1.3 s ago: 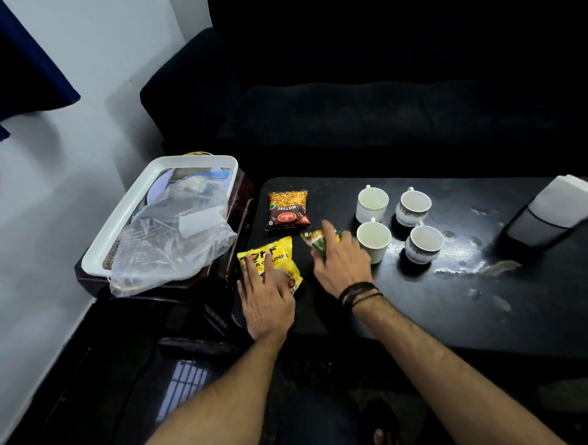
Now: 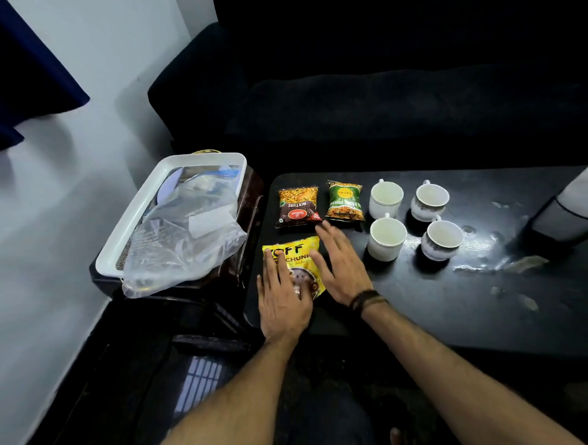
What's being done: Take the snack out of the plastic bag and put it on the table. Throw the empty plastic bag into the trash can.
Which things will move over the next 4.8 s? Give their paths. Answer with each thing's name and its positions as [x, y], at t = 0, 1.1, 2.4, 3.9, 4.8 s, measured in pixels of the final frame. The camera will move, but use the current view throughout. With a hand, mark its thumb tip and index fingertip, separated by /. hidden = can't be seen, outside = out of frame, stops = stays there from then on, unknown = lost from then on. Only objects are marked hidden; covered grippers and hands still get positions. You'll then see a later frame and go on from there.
yellow soya chunks packet: [295, 267] [328, 260] [325, 265] [325, 265] hidden
clear plastic zip bag: [186, 233] [186, 233] [227, 208] outside hidden
left hand: [303, 279]/[277, 253] [320, 278]/[300, 251] [246, 273]/[206, 200] outside outside
right hand: [313, 250]/[319, 225] [338, 281]/[338, 243] [232, 219]/[219, 229] outside outside

